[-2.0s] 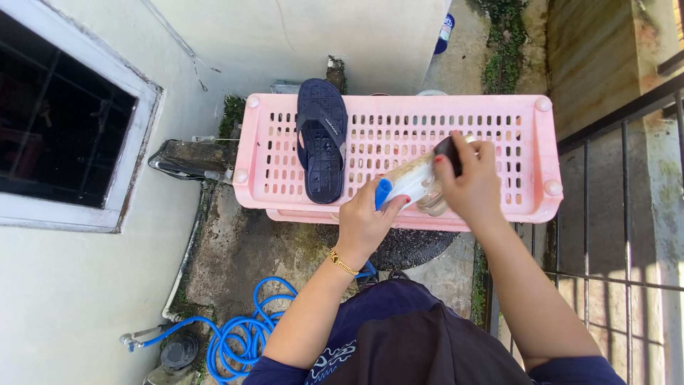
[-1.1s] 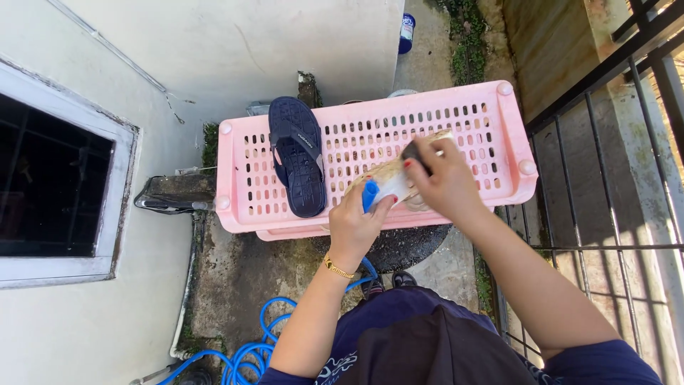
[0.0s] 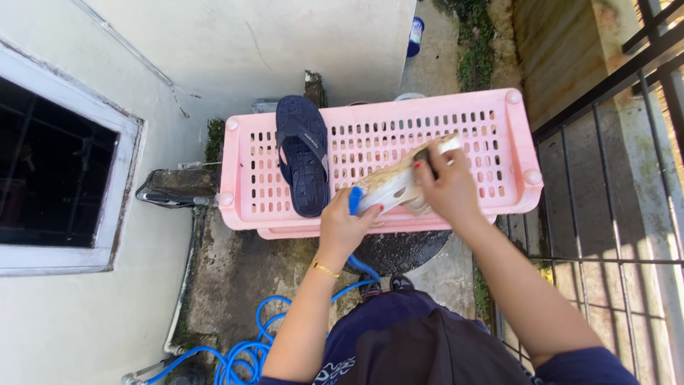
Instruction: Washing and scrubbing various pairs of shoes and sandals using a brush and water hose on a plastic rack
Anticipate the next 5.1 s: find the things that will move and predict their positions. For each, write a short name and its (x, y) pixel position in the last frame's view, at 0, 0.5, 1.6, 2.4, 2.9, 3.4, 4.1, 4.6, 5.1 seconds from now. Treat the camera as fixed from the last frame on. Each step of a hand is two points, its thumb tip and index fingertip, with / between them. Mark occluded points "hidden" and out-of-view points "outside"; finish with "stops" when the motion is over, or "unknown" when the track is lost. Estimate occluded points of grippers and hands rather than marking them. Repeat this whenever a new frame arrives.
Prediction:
white clog sandal: (398, 180) (399, 171) (400, 169) (432, 174) (421, 175) (429, 178) (427, 179) (420, 172) (435, 153)
black scrub brush: (426, 161) (406, 186) (481, 165) (502, 166) (439, 176) (490, 179) (528, 181) (506, 173) (503, 170)
blue water hose: (355, 199) (370, 184) (384, 201) (427, 177) (411, 179) (416, 185) (411, 188) (396, 186) (360, 182)
left hand: (380, 207)/(361, 196) (385, 192)/(367, 173) (383, 198)/(379, 195) (429, 202)/(418, 163) (421, 207)/(399, 162) (424, 209)/(403, 165) (424, 212)/(401, 167) (419, 208)/(388, 166) (383, 176)/(370, 186)
right hand: (414, 168)/(427, 147) (399, 202)/(405, 168) (472, 142)/(468, 158) (480, 178)/(518, 160) (429, 186)/(452, 160) (478, 185)/(505, 167) (507, 178)/(534, 176) (494, 172)/(493, 176) (458, 197)/(503, 157)

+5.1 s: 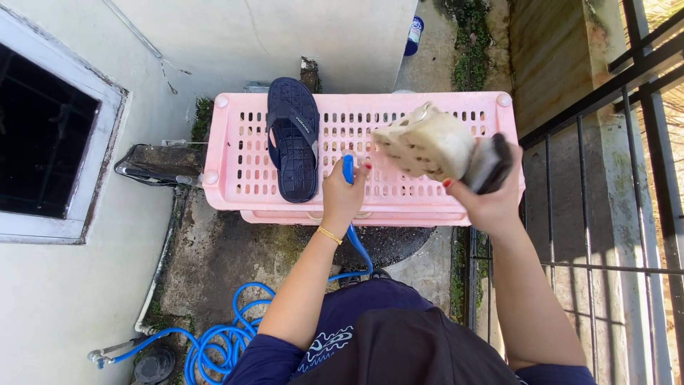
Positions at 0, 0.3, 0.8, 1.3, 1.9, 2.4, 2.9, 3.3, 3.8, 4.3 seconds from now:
white clog sandal: (425, 143) (406, 154) (414, 152) (424, 148) (422, 147) (417, 149) (419, 149) (419, 146) (417, 146) (420, 152)
black scrub brush: (489, 164) (376, 220) (429, 215) (481, 232) (447, 166) (433, 157) (436, 152) (438, 158) (434, 137) (441, 102)
blue water hose: (348, 168) (332, 166) (382, 154) (419, 118) (415, 129) stops
left hand: (372, 164)/(359, 174) (350, 162)/(340, 182) (396, 160)/(385, 170) (426, 122)/(414, 118) (412, 137)/(405, 132) (415, 138)/(407, 133) (414, 135)/(407, 135) (415, 134)/(407, 135) (413, 128)/(408, 128) (411, 133)/(406, 127)
right hand: (444, 188)/(490, 151) (389, 230)/(376, 203) (410, 225)/(431, 203) (462, 234)/(486, 226) (436, 173)/(460, 158) (423, 165)/(446, 147) (428, 157)/(450, 143) (427, 163)/(449, 151) (423, 140)/(446, 129) (433, 102)/(453, 95)

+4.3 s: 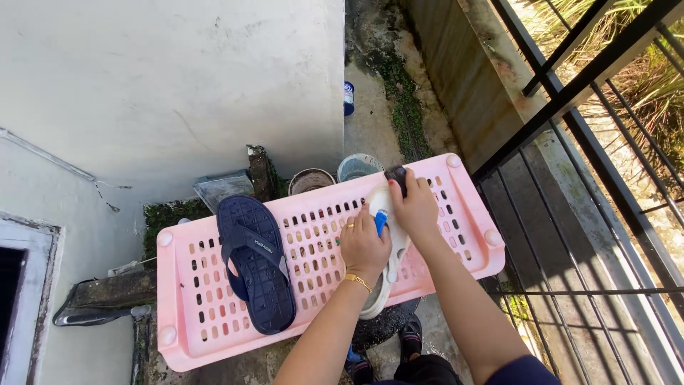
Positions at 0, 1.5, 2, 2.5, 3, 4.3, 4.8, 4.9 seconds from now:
black scrub brush: (397, 180) (406, 222) (401, 239) (397, 225) (393, 198) (400, 224) (403, 200) (387, 169)
right hand: (389, 183)/(406, 170) (398, 228)/(416, 209) (395, 248)/(411, 225) (389, 232)/(407, 211) (386, 205)/(404, 184) (393, 229)/(409, 209) (398, 207)/(413, 188) (383, 173)/(397, 157)

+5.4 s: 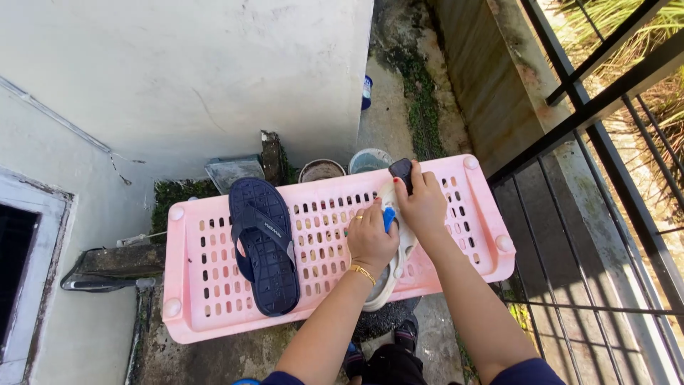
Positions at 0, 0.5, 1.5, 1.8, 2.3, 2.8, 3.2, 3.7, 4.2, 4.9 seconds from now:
black scrub brush: (402, 173) (402, 183) (413, 226) (395, 174) (400, 186) (414, 220) (407, 186) (415, 223) (415, 235) (403, 185)
right hand: (395, 181)/(414, 162) (396, 190)/(415, 171) (405, 236)/(425, 215) (390, 180)/(408, 161) (395, 192)/(412, 173) (405, 228)/(425, 208) (401, 194)/(420, 175) (407, 231)/(426, 211) (407, 244)/(424, 224) (396, 191)/(414, 171)

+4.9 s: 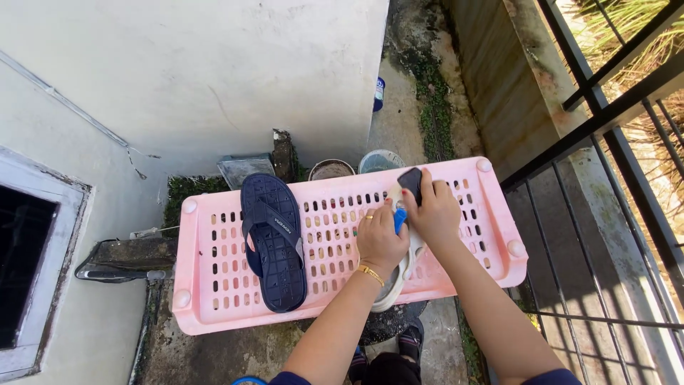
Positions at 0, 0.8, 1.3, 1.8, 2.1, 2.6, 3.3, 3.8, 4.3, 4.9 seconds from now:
white clog sandal: (410, 246) (408, 245) (409, 244) (407, 244) (410, 240) (399, 241) (357, 225) (310, 226) (365, 237) (372, 236)
black scrub brush: (411, 184) (425, 231) (408, 177) (385, 197) (424, 182) (478, 246) (394, 232) (354, 258) (390, 216) (410, 259)
blue water hose: (400, 219) (400, 222) (396, 224) (398, 222) (398, 222) (369, 205) (305, 220) (297, 254) (308, 270) (371, 253)
left hand: (397, 219)/(392, 208) (398, 222)/(393, 213) (393, 224)/(389, 224) (395, 222)/(389, 221) (393, 223)/(390, 222) (377, 216)/(370, 212) (317, 216)/(316, 233) (304, 247)/(308, 257) (325, 262)/(315, 266) (379, 261)/(363, 229)
right hand: (404, 190)/(424, 170) (419, 238)/(438, 218) (404, 185)/(416, 161) (390, 209)/(390, 181) (419, 191)/(427, 172) (476, 252)/(483, 235) (369, 258)/(391, 225) (356, 271)/(358, 241) (401, 247)/(390, 210) (402, 276)/(418, 229)

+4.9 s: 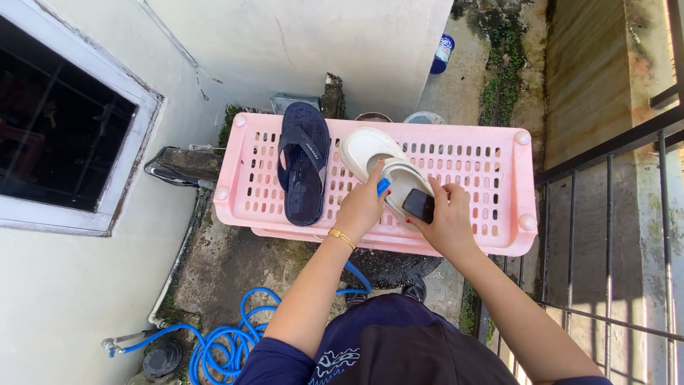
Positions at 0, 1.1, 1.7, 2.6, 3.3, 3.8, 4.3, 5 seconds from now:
black scrub brush: (419, 204) (401, 190) (407, 189) (402, 185) (416, 201) (414, 201) (411, 190) (400, 191)
right hand: (408, 219)/(434, 179) (396, 210)/(394, 184) (414, 213)/(407, 190) (402, 202)/(397, 179) (429, 229)/(419, 204) (423, 228)/(417, 203) (419, 216)/(412, 193) (408, 217)/(401, 192)

